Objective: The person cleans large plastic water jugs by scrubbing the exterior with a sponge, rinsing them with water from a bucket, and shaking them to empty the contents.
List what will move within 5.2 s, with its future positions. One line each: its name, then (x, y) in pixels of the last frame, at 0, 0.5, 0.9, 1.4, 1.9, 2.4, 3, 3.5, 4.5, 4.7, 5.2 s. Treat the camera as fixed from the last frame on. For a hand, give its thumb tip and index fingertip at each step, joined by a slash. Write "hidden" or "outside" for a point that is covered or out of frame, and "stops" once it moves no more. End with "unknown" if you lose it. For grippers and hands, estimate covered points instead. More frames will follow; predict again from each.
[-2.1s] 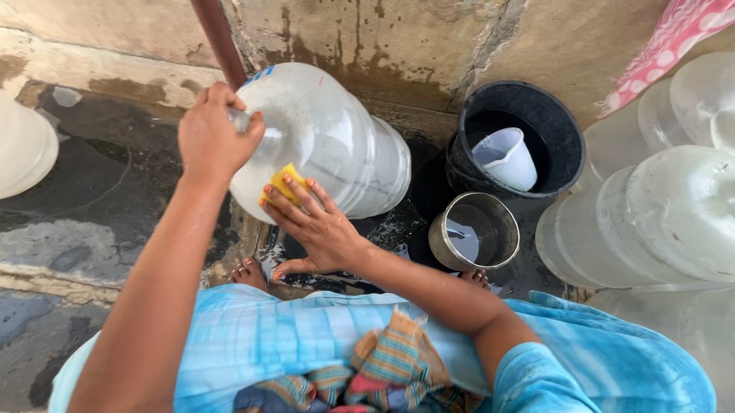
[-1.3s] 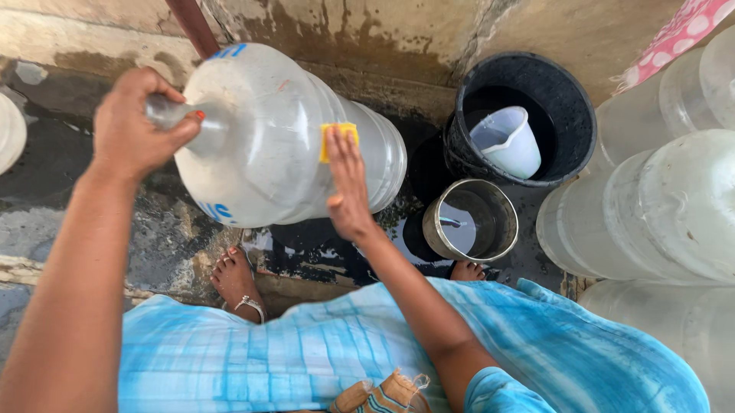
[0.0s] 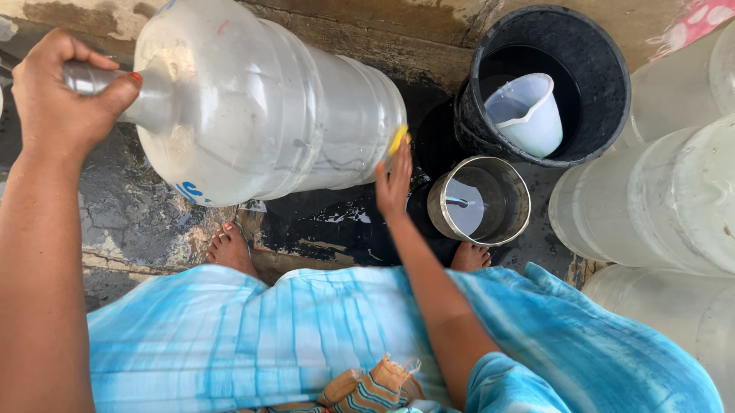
clear water jug with blue US lettering: (264, 109) (275, 111) (266, 113) (266, 120) (266, 109) (265, 110) (273, 113) (287, 123) (292, 123) (290, 122) (278, 124)
yellow sponge: (399, 140) (399, 133) (399, 128) (404, 127) (397, 144) (372, 130) (333, 108) (310, 114) (328, 141) (335, 128) (288, 180)
left hand: (122, 85)/(98, 84) (132, 82)/(109, 77) (111, 70)/(90, 62) (115, 77)/(90, 68) (118, 63)/(91, 57) (118, 58)/(86, 52) (121, 64)/(90, 64) (147, 74)/(112, 76) (179, 81)/(145, 76) (182, 87)/(149, 78) (171, 79)/(135, 70)
right hand: (382, 160)/(404, 134) (435, 151)/(397, 149) (408, 142)/(406, 121) (398, 136)/(410, 118) (382, 162)/(405, 138) (431, 157)/(394, 159) (330, 161)/(341, 110) (305, 170)/(319, 118) (312, 189)/(324, 131) (315, 167)/(336, 122) (251, 248)/(291, 179)

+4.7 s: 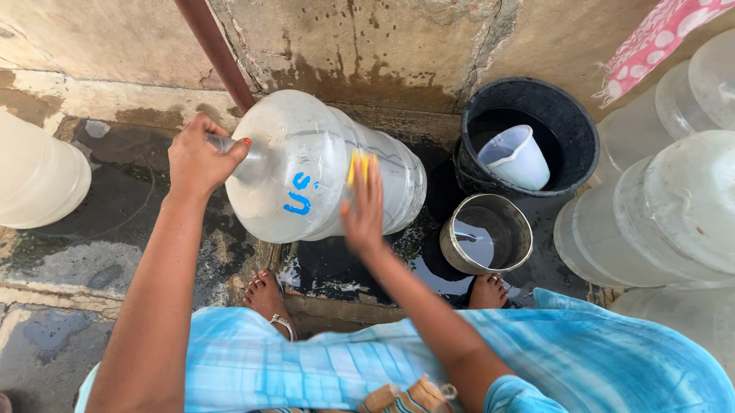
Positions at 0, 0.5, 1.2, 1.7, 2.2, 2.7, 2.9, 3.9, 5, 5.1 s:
clear water jug with blue US lettering: (322, 169) (312, 170) (311, 173) (317, 172) (321, 167) (311, 162) (313, 163) (310, 162) stops
yellow sponge: (359, 168) (326, 208) (319, 186) (273, 207) (258, 207) (310, 224) (316, 204) (397, 172) (385, 157) (364, 160)
left hand: (242, 147)/(218, 142) (235, 142)/(210, 137) (249, 140)/(222, 131) (250, 138)/(223, 132) (252, 135)/(227, 131) (232, 129)/(205, 126) (238, 132)/(209, 128) (211, 142)/(188, 135) (213, 138)/(183, 134) (212, 137)/(181, 134)
right hand: (345, 199)/(360, 164) (297, 266)/(328, 208) (304, 247)/(302, 196) (275, 278)/(265, 218) (250, 284)/(244, 215) (292, 279)/(306, 224) (293, 259)/(300, 210) (383, 183)/(396, 164) (368, 182)/(380, 150) (341, 202)/(358, 159)

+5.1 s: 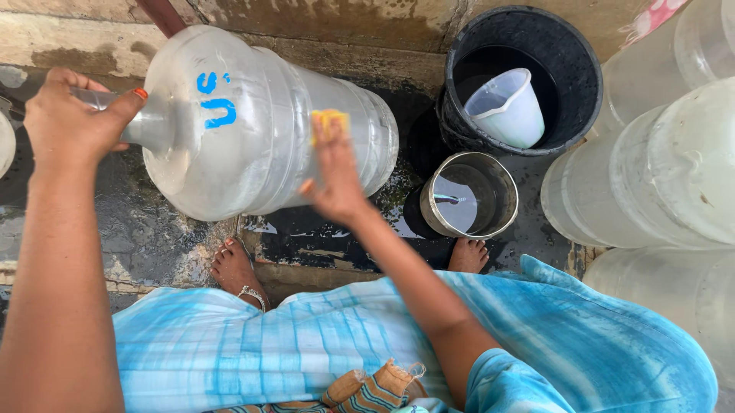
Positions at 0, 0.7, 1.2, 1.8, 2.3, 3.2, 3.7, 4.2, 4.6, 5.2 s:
clear water jug with blue US lettering: (264, 126) (268, 131) (257, 138) (250, 145) (246, 149) (250, 148) (252, 144) (255, 136) stops
yellow sponge: (330, 126) (314, 129) (301, 131) (254, 206) (272, 136) (282, 205) (375, 148) (383, 159) (305, 152) hidden
left hand: (138, 101)/(97, 97) (144, 108)/(108, 105) (152, 105)/(112, 96) (165, 96)/(124, 88) (167, 99)/(126, 89) (162, 101)/(124, 96) (160, 102)/(122, 98) (147, 101)/(110, 98) (129, 110)/(99, 106) (130, 119)/(102, 114)
right hand: (304, 177)/(323, 124) (429, 160)/(397, 159) (299, 199)/(299, 131) (236, 285)/(244, 212) (264, 199)/(279, 132) (251, 261)/(278, 199) (367, 158)/(379, 138) (362, 177)/(388, 157) (304, 212)/(314, 160) (427, 170)/(382, 170)

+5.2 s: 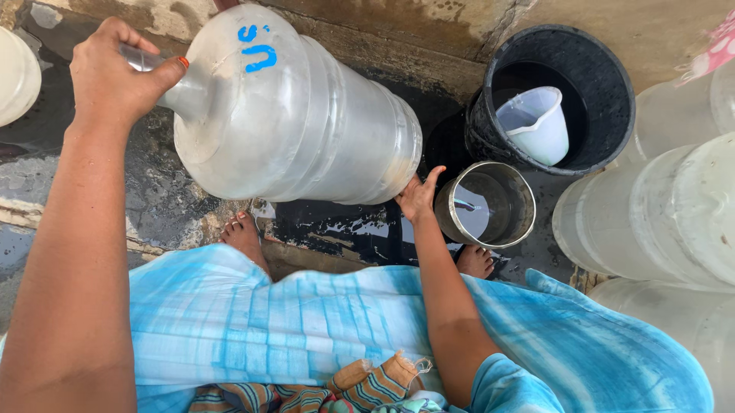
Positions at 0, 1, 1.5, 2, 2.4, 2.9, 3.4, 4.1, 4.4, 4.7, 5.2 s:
clear water jug with blue US lettering: (293, 111) (291, 136) (285, 137) (297, 138) (306, 163) (306, 136) (304, 118) (303, 132) (296, 128) (283, 132) (287, 128)
yellow sponge: hidden (390, 119) (395, 122) (318, 153) (280, 59) (268, 132) (301, 157) (297, 161) (370, 116) (345, 126) (360, 126)
left hand: (172, 72)/(145, 63) (201, 77)/(166, 65) (193, 85)/(157, 75) (217, 77)/(181, 67) (246, 94)/(216, 82) (249, 108)/(216, 51) (309, 108)/(264, 53) (231, 53)/(209, 50) (215, 52)/(185, 44) (196, 72)/(168, 52) (191, 70)/(171, 48)
right hand: (446, 172)/(400, 165) (396, 124)/(394, 114) (387, 140)/(399, 119) (285, 226)/(308, 157) (270, 87)/(279, 59) (244, 207)/(260, 138) (237, 239)/(269, 165) (282, 237)/(281, 176) (363, 165)/(375, 118) (351, 181)/(354, 123) (380, 158)/(372, 115)

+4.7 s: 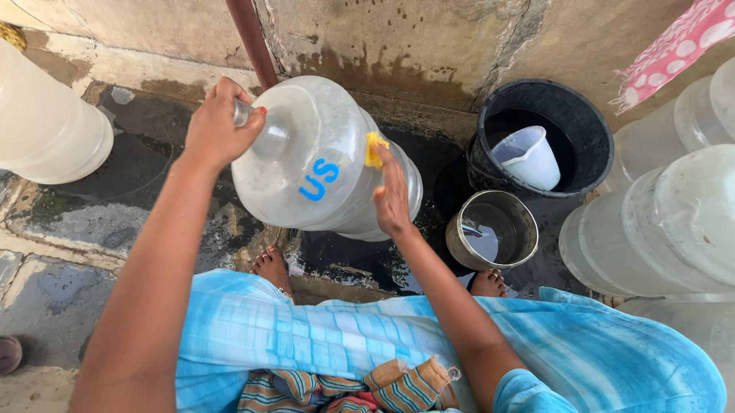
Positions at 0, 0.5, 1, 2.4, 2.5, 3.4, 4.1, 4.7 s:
clear water jug with blue US lettering: (324, 158) (327, 156) (323, 150) (323, 142) (324, 148) (329, 167) (318, 154) (324, 162)
yellow sponge: (376, 150) (385, 153) (418, 168) (421, 199) (426, 193) (407, 158) (406, 157) (368, 128)
left hand: (261, 114)/(241, 101) (258, 112)/(244, 98) (245, 100)/(238, 99) (227, 96)/(213, 96) (231, 96)/(214, 101) (250, 118)/(243, 117) (235, 112)/(231, 109) (250, 118)/(238, 117)
right hand: (382, 192)/(381, 149) (404, 176)/(394, 147) (422, 169)/(420, 162) (453, 190)/(421, 197) (455, 182)/(418, 186) (425, 160)/(410, 160) (413, 166)/(407, 152) (384, 156)/(372, 122)

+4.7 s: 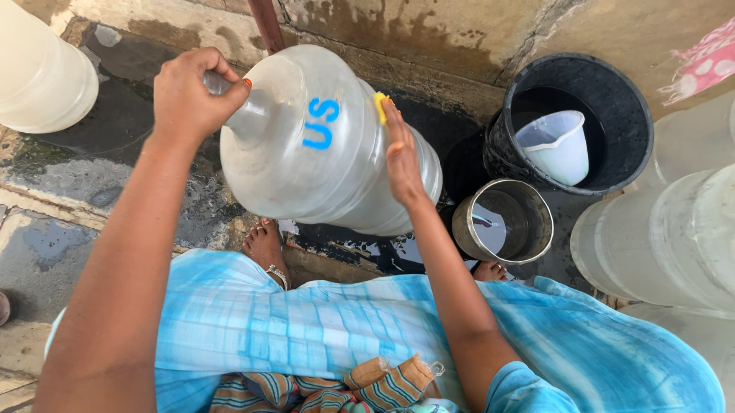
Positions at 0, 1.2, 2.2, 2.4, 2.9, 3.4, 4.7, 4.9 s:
clear water jug with blue US lettering: (327, 142) (324, 118) (333, 129) (324, 131) (322, 122) (312, 150) (270, 119) (268, 123)
yellow sponge: (381, 108) (363, 157) (403, 117) (435, 142) (430, 182) (431, 173) (374, 155) (371, 157)
left hand: (243, 85)/(229, 82) (244, 77)/(225, 74) (248, 96)/(233, 82) (242, 92)/(227, 86) (222, 96)/(207, 89) (192, 103)/(153, 111) (346, 113)/(343, 100) (346, 113)/(341, 99)
right hand: (397, 146)/(386, 99) (331, 210)/(359, 153) (423, 143)/(411, 107) (437, 152)/(439, 136) (457, 177)/(429, 171) (407, 170)/(428, 165) (390, 178)/(368, 167) (382, 162)/(365, 159)

